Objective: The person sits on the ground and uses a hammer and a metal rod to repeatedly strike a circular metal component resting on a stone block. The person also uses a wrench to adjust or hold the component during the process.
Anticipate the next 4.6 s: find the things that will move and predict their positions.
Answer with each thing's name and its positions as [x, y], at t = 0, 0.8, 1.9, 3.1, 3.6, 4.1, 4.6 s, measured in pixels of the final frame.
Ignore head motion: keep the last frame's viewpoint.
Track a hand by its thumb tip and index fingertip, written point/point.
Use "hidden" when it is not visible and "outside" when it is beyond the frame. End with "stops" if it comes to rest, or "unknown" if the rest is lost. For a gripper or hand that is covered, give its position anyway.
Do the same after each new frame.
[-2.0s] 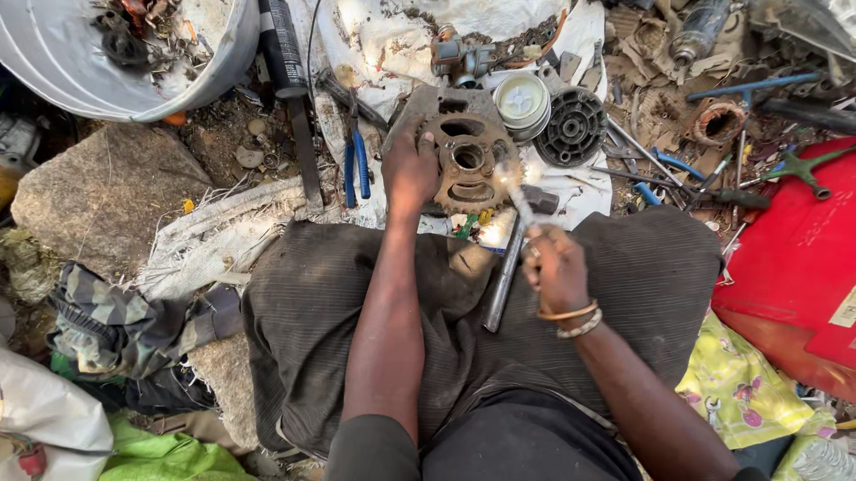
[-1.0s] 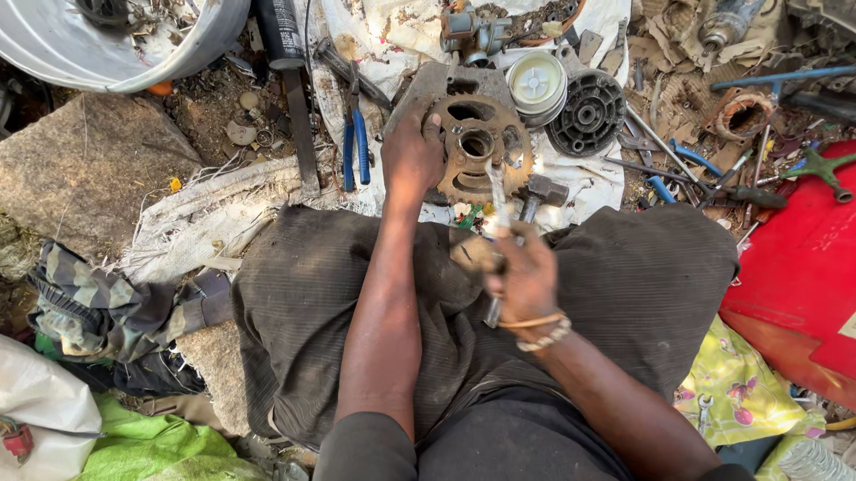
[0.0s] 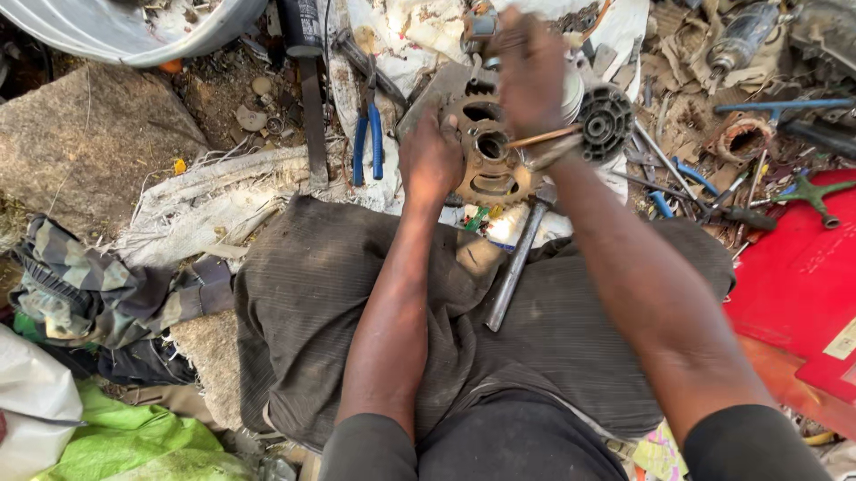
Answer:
silver wrench: hidden [503, 184] hidden hidden [723, 258] [642, 238] [563, 221]
rusty round sprocket: [491, 147] [486, 143] [508, 156] [604, 286] [604, 286] [604, 286] [532, 186]
left hand: [448, 123]/[436, 101] [446, 116]/[435, 103] [441, 112]/[424, 101] [457, 197]/[436, 170] [209, 333]/[262, 277] [176, 363]/[219, 325] [454, 118]/[408, 117]
right hand: [503, 25]/[500, 51] [459, 230]/[453, 226] [603, 214]/[593, 211] [617, 177]/[602, 191] [691, 253]/[656, 251] [627, 238]/[630, 212] [555, 224]/[561, 199]

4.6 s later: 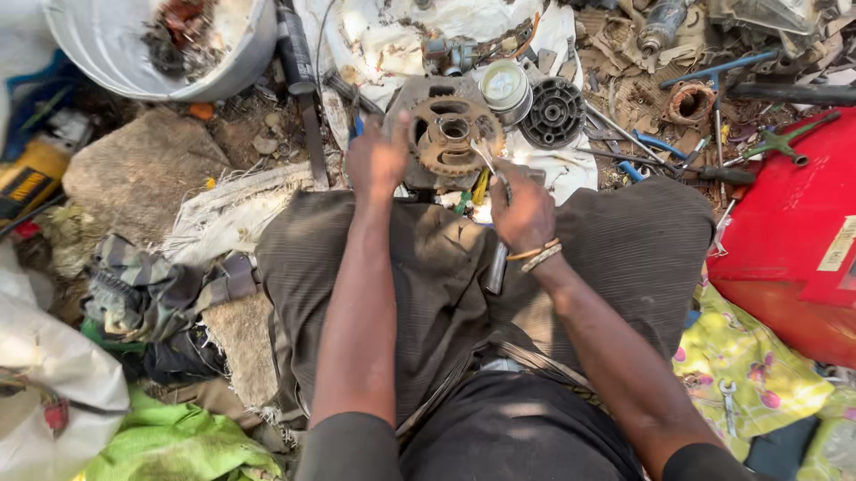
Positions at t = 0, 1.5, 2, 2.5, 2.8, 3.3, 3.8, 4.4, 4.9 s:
silver wrench: [490, 164] [495, 123] [504, 109] [504, 109] [504, 109] [504, 109] [504, 109] [505, 125] [506, 127]
rusty round sprocket: [452, 132] [433, 125] [451, 115] [451, 115] [451, 115] [451, 115] [451, 115] [459, 124] [457, 139]
short dark metal rod: [354, 96] [354, 96] [354, 96] [199, 36] outside outside hidden hidden hidden
left hand: [405, 114]/[375, 125] [450, 147]/[438, 116] [316, 88]/[320, 93] [345, 85]/[347, 79] [347, 87]/[348, 87] outside outside [481, 182]/[465, 108] [461, 184]/[470, 128]
right hand: [496, 180]/[497, 160] [521, 71]/[529, 103] [572, 122]/[560, 138] [529, 181]/[533, 183] [524, 178]/[531, 177] [514, 170]/[519, 165] [521, 167]/[529, 169] [514, 108]/[522, 112] [497, 102]/[519, 84]

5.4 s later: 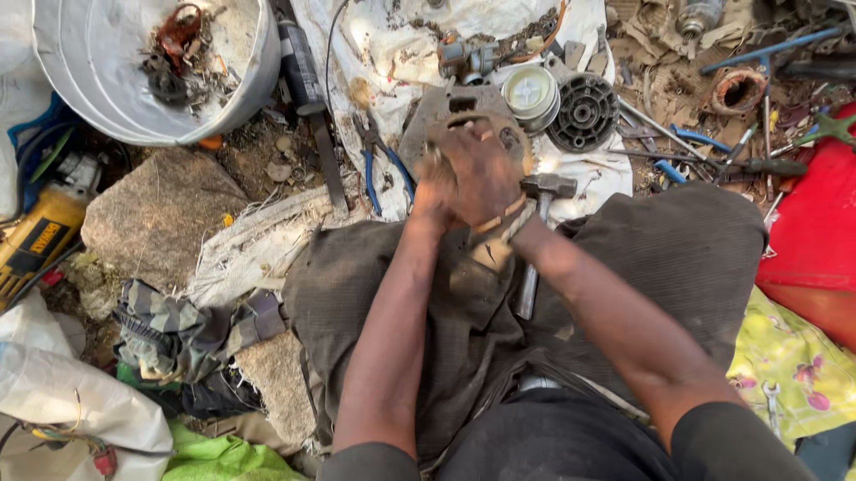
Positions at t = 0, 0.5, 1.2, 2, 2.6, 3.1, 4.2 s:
silver wrench: [534, 142] [545, 149] [498, 174] [511, 180] [520, 184] [492, 181] [511, 176]
left hand: [476, 179]/[479, 140] [496, 186]/[477, 123] [492, 180]/[478, 122] stops
right hand: [427, 166]/[434, 141] [576, 156]/[574, 155] [507, 190]/[503, 195] [411, 53]/[436, 51] [551, 192]/[548, 201] [517, 195]/[509, 205] [536, 192]/[538, 197]

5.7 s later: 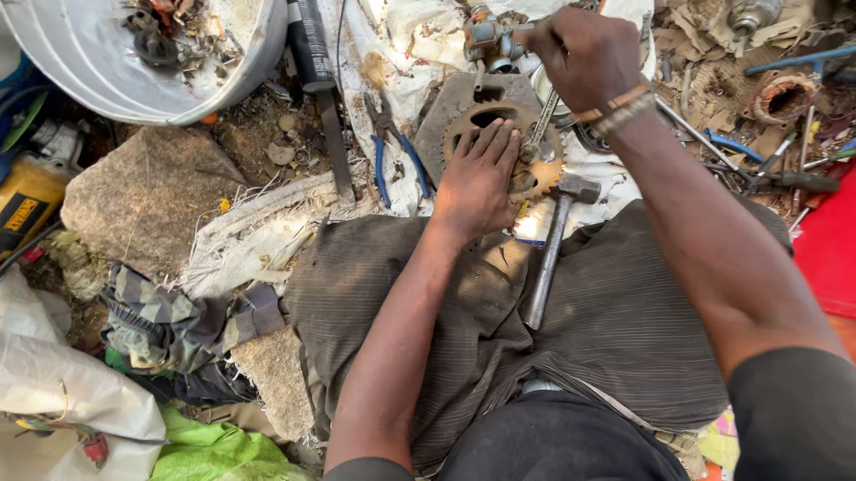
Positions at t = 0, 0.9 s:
silver wrench: [546, 116] [559, 184]
right hand: [522, 36]/[548, 44] [583, 210]/[578, 216]

